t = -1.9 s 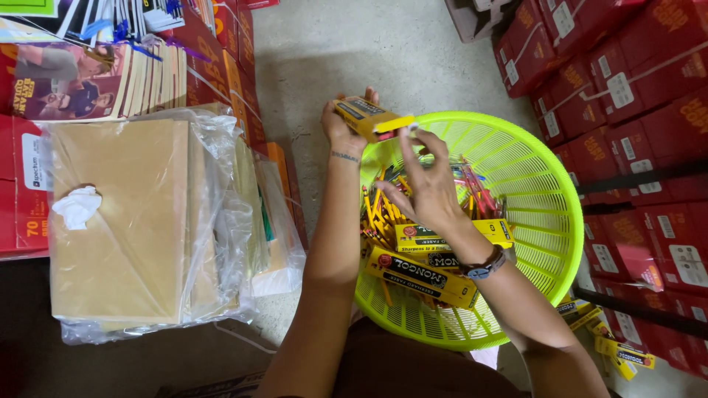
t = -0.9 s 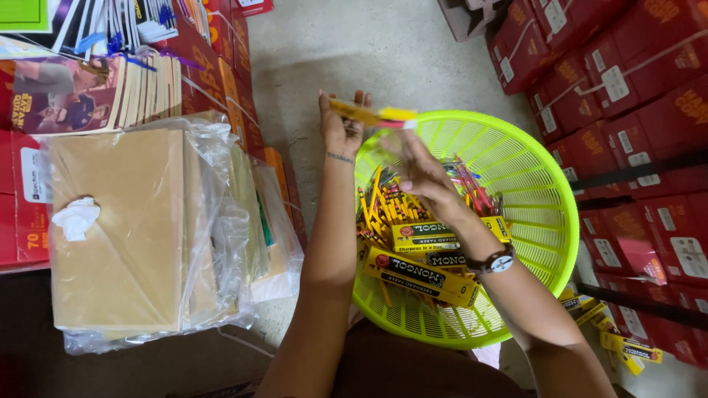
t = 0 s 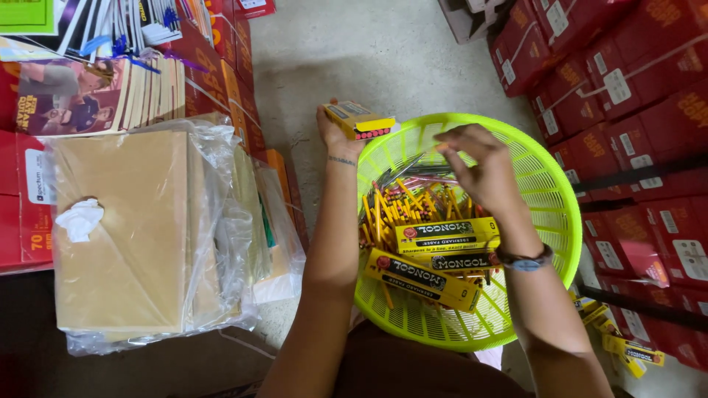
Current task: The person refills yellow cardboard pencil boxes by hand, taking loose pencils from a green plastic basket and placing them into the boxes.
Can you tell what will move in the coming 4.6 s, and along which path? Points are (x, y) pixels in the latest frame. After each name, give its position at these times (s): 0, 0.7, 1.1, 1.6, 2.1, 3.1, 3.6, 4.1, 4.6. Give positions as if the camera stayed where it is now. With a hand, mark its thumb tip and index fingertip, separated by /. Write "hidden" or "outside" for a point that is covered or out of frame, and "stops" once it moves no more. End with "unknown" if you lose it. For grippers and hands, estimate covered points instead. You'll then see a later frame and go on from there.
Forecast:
yellow pencil with red eraser: (441, 148) (470, 159) (479, 154) (434, 148) (417, 146) hidden hidden hidden hidden
right hand: (441, 155)/(434, 146) (432, 150)/(447, 145) (436, 149)/(449, 144) (412, 153)/(433, 124) (443, 160)/(454, 153) (420, 165)/(411, 150) (379, 190)/(372, 183) (527, 121)/(540, 110) (507, 150)/(517, 145)

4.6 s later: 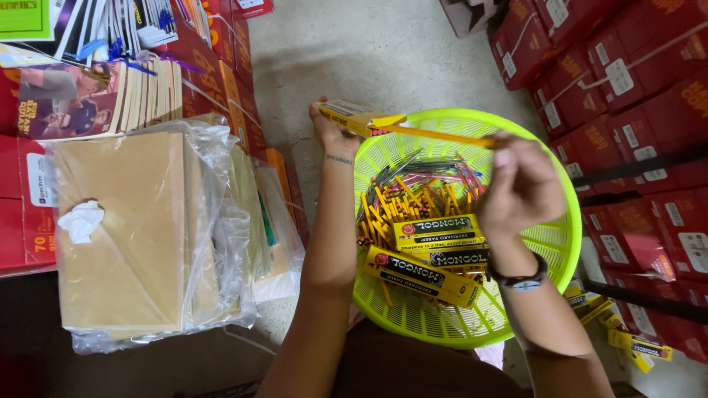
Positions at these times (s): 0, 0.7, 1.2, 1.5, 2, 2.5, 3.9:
yellow pencil with red eraser: hidden hidden hidden hidden (395, 173) (463, 123) hidden
right hand: (501, 144)/(511, 140) (381, 198)/(376, 136) (394, 180)/(386, 144) (389, 184)/(382, 169) (415, 157)/(414, 121) (521, 119)/(553, 105) (405, 168)/(406, 138)

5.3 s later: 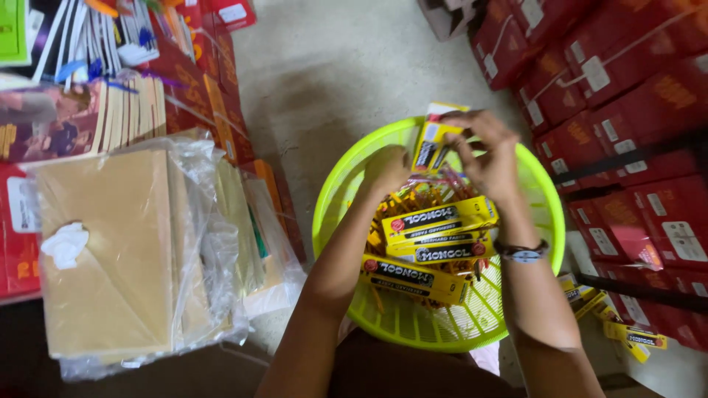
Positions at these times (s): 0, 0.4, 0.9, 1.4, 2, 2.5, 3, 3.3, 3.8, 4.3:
yellow Mongol pencil box: (436, 142) (433, 148) (431, 149) (429, 152) (428, 152) (428, 152) (428, 154) (429, 154) (428, 154) (443, 153)
left hand: (409, 155)/(403, 164) (416, 133)/(424, 130) (414, 136)/(422, 127) (423, 135)/(429, 123) (420, 131)/(427, 120) (421, 131)/(426, 121) (420, 134)/(424, 127) (420, 135)/(426, 128) (428, 134)/(419, 131) (435, 139)/(430, 135)
right hand: (452, 134)/(449, 119) (456, 134)/(466, 114) (462, 130)/(456, 118) (457, 132)/(450, 121) (451, 129)/(448, 121) (452, 129)/(448, 122) (452, 130)/(446, 125) (455, 132)/(447, 125) (451, 136)/(440, 129) (450, 160)/(462, 138)

